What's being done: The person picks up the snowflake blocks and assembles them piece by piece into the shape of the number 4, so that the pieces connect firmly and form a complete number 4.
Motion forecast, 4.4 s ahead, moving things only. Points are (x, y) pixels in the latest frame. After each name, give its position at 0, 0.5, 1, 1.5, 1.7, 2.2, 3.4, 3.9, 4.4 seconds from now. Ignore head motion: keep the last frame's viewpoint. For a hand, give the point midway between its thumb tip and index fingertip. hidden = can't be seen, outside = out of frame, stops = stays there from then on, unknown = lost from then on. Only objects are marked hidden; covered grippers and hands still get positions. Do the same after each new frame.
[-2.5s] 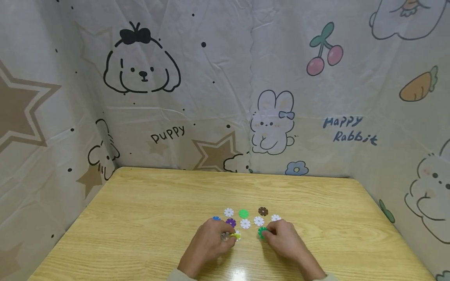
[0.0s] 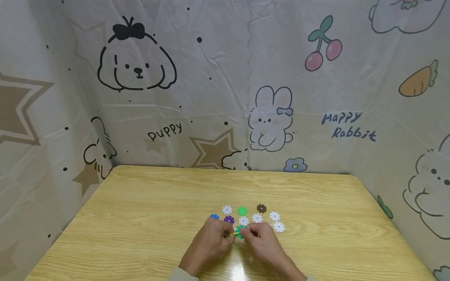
multicolored snowflake block assembly: (233, 233) (231, 233) (225, 232) (220, 230) (219, 229) (215, 227) (209, 226) (210, 227) (214, 228)
dark green snowflake block: (240, 232) (238, 231) (234, 228) (229, 226) (228, 225) (223, 223) (218, 220) (219, 222) (222, 223)
left hand: (232, 235) (231, 234) (228, 232) (224, 231) (222, 231) (219, 229) (215, 226) (216, 228) (219, 229)
right hand: (241, 234) (240, 233) (238, 228) (236, 227) (235, 227) (233, 229) (233, 232) (236, 231) (242, 236)

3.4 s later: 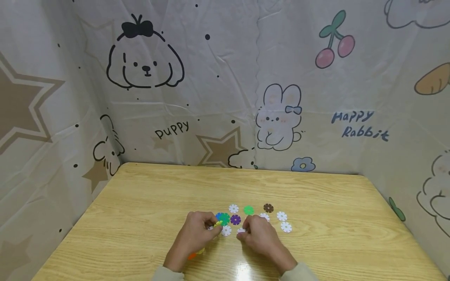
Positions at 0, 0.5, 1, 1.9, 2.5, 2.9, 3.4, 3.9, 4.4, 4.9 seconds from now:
multicolored snowflake block assembly: (216, 225) (217, 226) (221, 227) (229, 232) (231, 235) (232, 237) (233, 237) (234, 237) (235, 237) (235, 231)
dark green snowflake block: (224, 219) (226, 221) (229, 222) (238, 229) (241, 233) (242, 235) (243, 236) (243, 236) (244, 236) (244, 228)
white snowflake block: (241, 232) (244, 233) (249, 234) (256, 226) (255, 228) (255, 228) (254, 230) (254, 232) (252, 231) (252, 223)
left hand: (221, 225) (223, 227) (225, 228) (233, 234) (236, 237) (237, 239) (237, 239) (236, 239) (237, 239) (239, 233)
right hand: (239, 231) (243, 231) (249, 236) (251, 227) (250, 227) (250, 228) (249, 230) (249, 231) (249, 230) (250, 223)

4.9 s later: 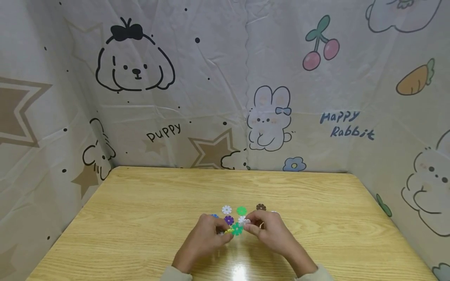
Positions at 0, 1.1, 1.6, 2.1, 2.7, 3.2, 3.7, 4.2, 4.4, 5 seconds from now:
multicolored snowflake block assembly: (228, 231) (227, 227) (231, 231) (235, 229) (239, 222) (236, 222) (232, 225) (227, 225) (224, 224) (210, 221)
dark green snowflake block: (237, 229) (236, 220) (236, 218) (240, 217) (242, 210) (238, 210) (229, 213) (223, 213) (220, 213) (203, 210)
white snowflake block: (244, 222) (240, 212) (238, 209) (240, 209) (244, 201) (238, 200) (227, 206) (221, 206) (217, 204) (199, 202)
left hand: (232, 234) (234, 223) (236, 223) (236, 223) (231, 231) (233, 239) (235, 238) (230, 235) (228, 234) (214, 235)
right hand: (242, 223) (234, 227) (234, 225) (239, 223) (242, 217) (238, 216) (232, 220) (229, 218) stops

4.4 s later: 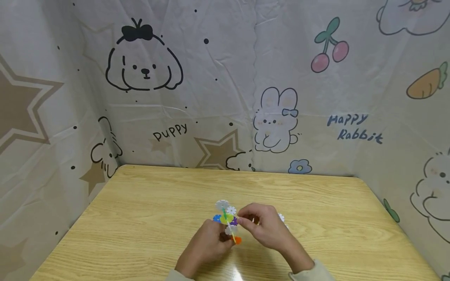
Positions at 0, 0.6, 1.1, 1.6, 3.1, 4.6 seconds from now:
multicolored snowflake block assembly: (229, 225) (215, 222) (208, 221) (204, 220) (203, 218) (216, 220)
dark green snowflake block: (225, 213) (208, 210) (201, 210) (196, 209) (197, 207) (212, 210)
white snowflake block: (222, 205) (205, 201) (197, 202) (192, 201) (193, 199) (208, 202)
white snowflake block: hidden (224, 232) (224, 232) (224, 232) (224, 231) (230, 224)
left hand: (233, 235) (219, 236) (213, 235) (209, 235) (208, 233) (218, 232)
right hand: (236, 217) (235, 217) (228, 222) (225, 229) (225, 230) (236, 224)

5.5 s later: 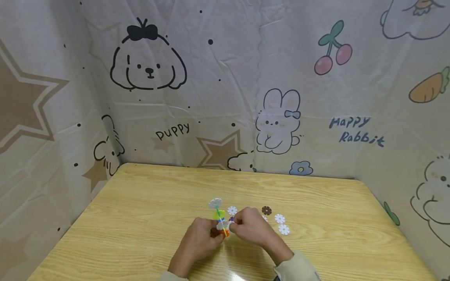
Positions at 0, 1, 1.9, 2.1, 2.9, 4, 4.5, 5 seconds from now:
multicolored snowflake block assembly: (221, 221) (221, 222) (209, 219) (206, 219) (202, 221) (199, 221) (200, 221) (203, 220)
dark green snowflake block: (218, 211) (218, 213) (205, 208) (203, 209) (197, 210) (195, 211) (195, 210) (199, 210)
white snowflake block: (215, 203) (215, 205) (203, 200) (200, 201) (195, 202) (192, 202) (192, 202) (196, 201)
white snowflake block: (227, 226) (226, 225) (218, 227) (216, 227) (212, 229) (209, 229) (209, 228) (213, 228)
left hand: (222, 232) (223, 230) (213, 231) (211, 231) (207, 234) (205, 235) (206, 234) (209, 234)
right hand: (237, 226) (235, 227) (226, 217) (225, 216) (221, 215) (218, 218) (221, 218) (225, 219)

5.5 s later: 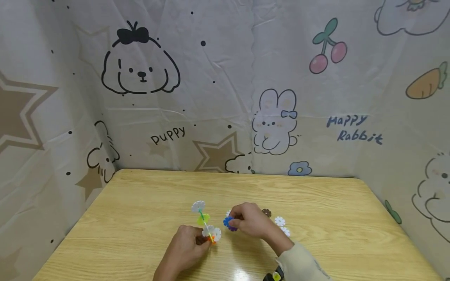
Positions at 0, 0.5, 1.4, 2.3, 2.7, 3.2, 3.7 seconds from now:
dark green snowflake block: (202, 215) (203, 214) (207, 215) (209, 217) (209, 215) (207, 220) (202, 224)
white snowflake block: (198, 206) (200, 206) (203, 207) (205, 208) (204, 206) (203, 212) (198, 216)
left hand: (211, 240) (213, 240) (217, 240) (220, 241) (219, 236) (222, 233) (220, 230)
right hand: (229, 221) (228, 223) (226, 226) (228, 227) (228, 225) (227, 227) (224, 230)

